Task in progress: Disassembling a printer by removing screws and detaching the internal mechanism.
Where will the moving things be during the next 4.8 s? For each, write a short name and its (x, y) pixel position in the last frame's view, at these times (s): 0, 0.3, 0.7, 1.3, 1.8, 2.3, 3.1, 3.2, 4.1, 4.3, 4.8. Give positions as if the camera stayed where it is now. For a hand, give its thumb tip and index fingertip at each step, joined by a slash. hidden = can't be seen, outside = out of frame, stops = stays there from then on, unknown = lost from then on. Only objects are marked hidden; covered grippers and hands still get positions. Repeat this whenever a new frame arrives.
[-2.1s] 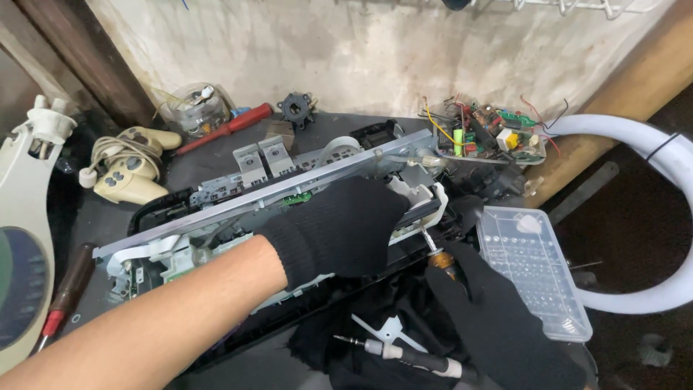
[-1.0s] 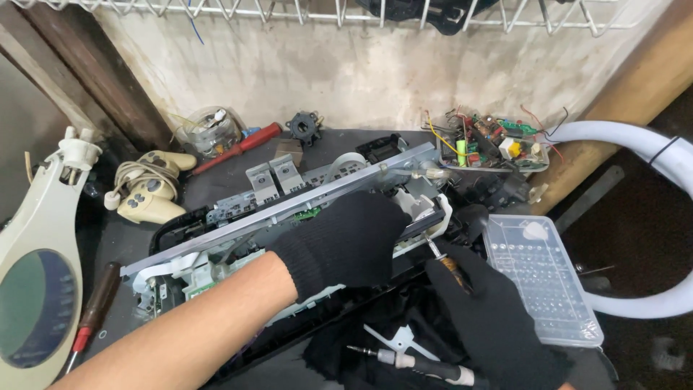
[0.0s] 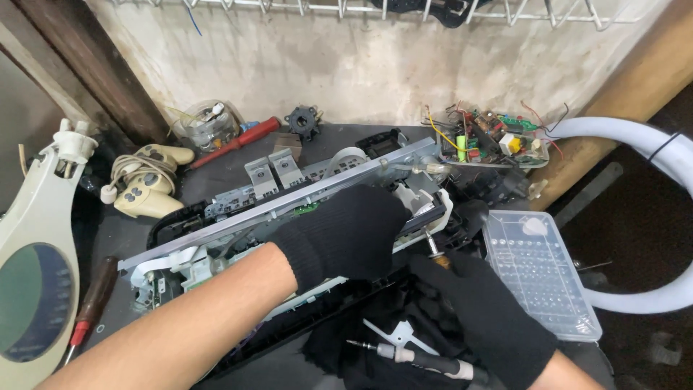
amber-handled screwdriver: (442, 261) (440, 260) (445, 265) (450, 260) (455, 256) (442, 255) (468, 240) (467, 242) (445, 263) (443, 259) (454, 262)
left hand: (386, 251)/(386, 236) (376, 259)/(382, 242) (375, 255)/(381, 242) (375, 255)/(388, 238) (378, 253)/(390, 235) (374, 256)/(385, 236) (375, 254)/(385, 240) (378, 256)/(388, 238) (376, 257)/(386, 239) (379, 252)/(407, 228) (438, 232)/(369, 237)
right hand: (417, 262)/(413, 277) (423, 262)/(439, 259) (419, 285)/(428, 265) (435, 267)/(439, 239) (446, 262)/(451, 255) (451, 286)/(436, 237) (470, 253)/(482, 229) (472, 253)/(478, 230) (440, 274)/(447, 272) (436, 267)/(434, 259) (446, 274)/(447, 266)

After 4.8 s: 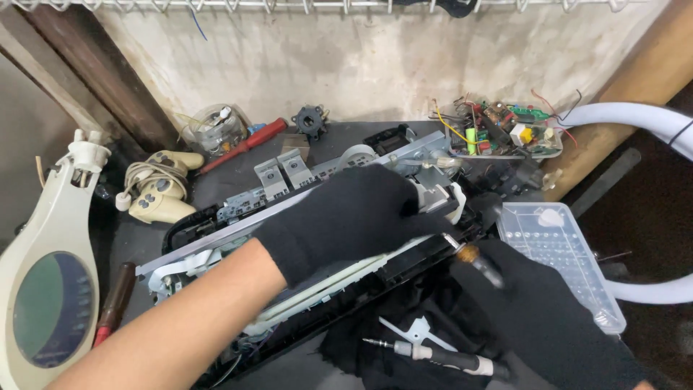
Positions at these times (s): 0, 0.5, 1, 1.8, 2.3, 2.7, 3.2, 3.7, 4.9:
amber-handled screwdriver: (468, 253) (488, 246) (465, 255) (471, 252) (467, 254) (468, 249) (468, 248) (464, 251) (464, 253)
left hand: (451, 223)/(381, 231) (392, 183)/(378, 185) (421, 250)/(428, 213) (440, 247)/(422, 231) (436, 237)/(418, 228) (411, 236)/(411, 231) (417, 232)/(409, 229) (418, 225)/(419, 225) (421, 225)/(417, 222)
right hand: (460, 265)/(461, 258) (483, 282)/(478, 252) (462, 266)/(459, 254) (465, 264)/(460, 264) (466, 267)/(463, 249) (465, 259)/(464, 244) (465, 258)/(454, 253) (462, 260)/(452, 251) (473, 272)/(465, 258)

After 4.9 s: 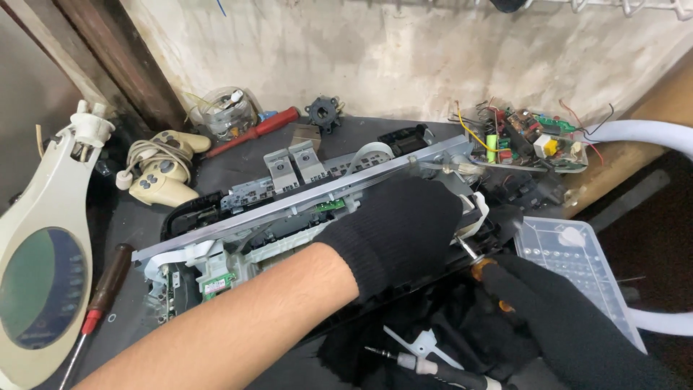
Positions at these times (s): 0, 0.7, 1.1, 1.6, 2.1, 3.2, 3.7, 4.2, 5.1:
left hand: (442, 235)/(437, 231) (448, 245)/(442, 231) (452, 249)/(443, 226) (450, 247)/(444, 227) (444, 245)/(439, 229) (445, 244)/(438, 223) (454, 253)/(439, 221) (443, 240)/(438, 224) (440, 233)/(436, 230)
right hand: (493, 291)/(484, 273) (464, 280)/(470, 253) (452, 258)/(467, 309) (457, 278)/(471, 250) (456, 278)/(467, 267) (469, 286)/(476, 265) (461, 293)/(465, 257) (459, 285)/(467, 259) (455, 284)/(461, 253)

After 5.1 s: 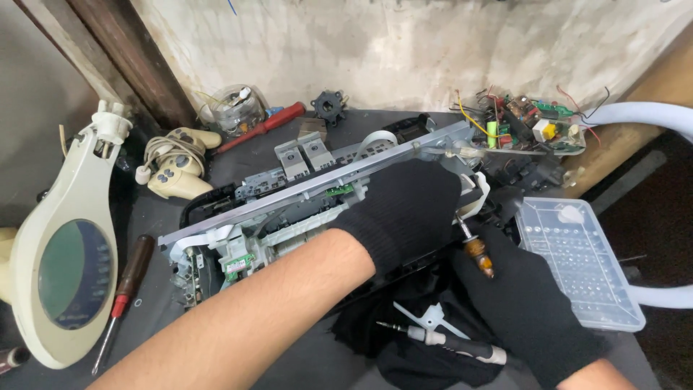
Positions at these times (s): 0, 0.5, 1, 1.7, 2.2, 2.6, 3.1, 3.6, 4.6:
left hand: (443, 211)/(439, 208) (441, 213)/(438, 210) (441, 209)/(439, 207) (453, 223)/(441, 205) (449, 218)/(451, 210) (439, 222)/(442, 209) (438, 222)/(434, 206) (433, 217)/(435, 211) (447, 213)/(453, 212)
right hand: (458, 257)/(463, 230) (460, 257)/(462, 230) (460, 258)/(461, 256) (462, 253)/(458, 256) (464, 256)/(466, 252) (473, 263)/(482, 241) (482, 279)/(472, 227) (468, 257)/(470, 231) (463, 253)/(467, 222)

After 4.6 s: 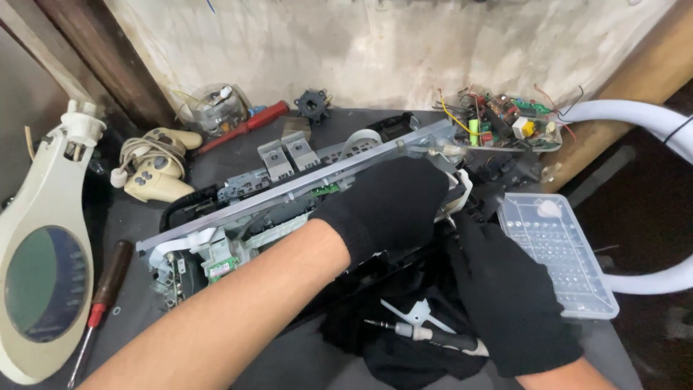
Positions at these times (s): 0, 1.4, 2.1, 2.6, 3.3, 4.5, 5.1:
amber-handled screwdriver: (457, 236) (465, 236) (468, 240) (463, 240) (470, 240) stops
left hand: (434, 211)/(440, 210) (436, 220)/(432, 203) (426, 213)/(428, 206) (426, 218)/(425, 207) (428, 217)/(425, 207) (430, 222)/(426, 212) (436, 220)/(430, 210)
right hand: (451, 250)/(454, 219) (447, 233)/(468, 275) (447, 242)/(443, 235) (446, 242)/(441, 235) (456, 255)/(450, 229) (441, 252)/(460, 240) (449, 247)/(460, 228)

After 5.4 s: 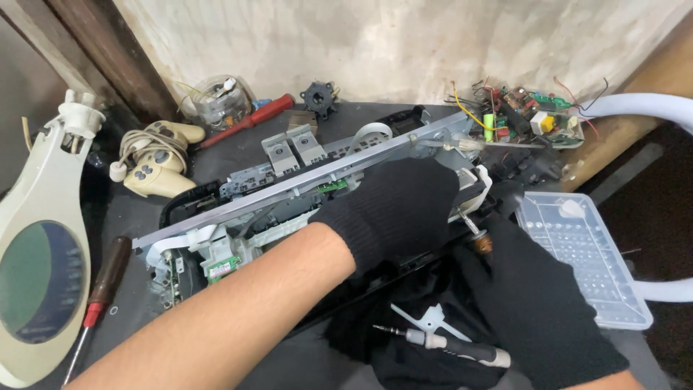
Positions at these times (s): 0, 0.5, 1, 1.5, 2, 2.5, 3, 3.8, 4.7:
left hand: (450, 221)/(439, 205) (450, 214)/(443, 202) (452, 219)/(439, 204) (432, 215)/(429, 205) (447, 227)/(429, 209) (445, 209)/(445, 201) (464, 223)/(441, 201) (443, 221)/(437, 200) (464, 230)/(439, 202)
right hand: (459, 252)/(470, 218) (473, 264)/(472, 242) (471, 261)/(468, 223) (474, 258)/(471, 227) (471, 252)/(468, 218) (461, 258)/(464, 262) (478, 249)/(481, 233) (473, 258)/(488, 223) (456, 268)/(478, 229)

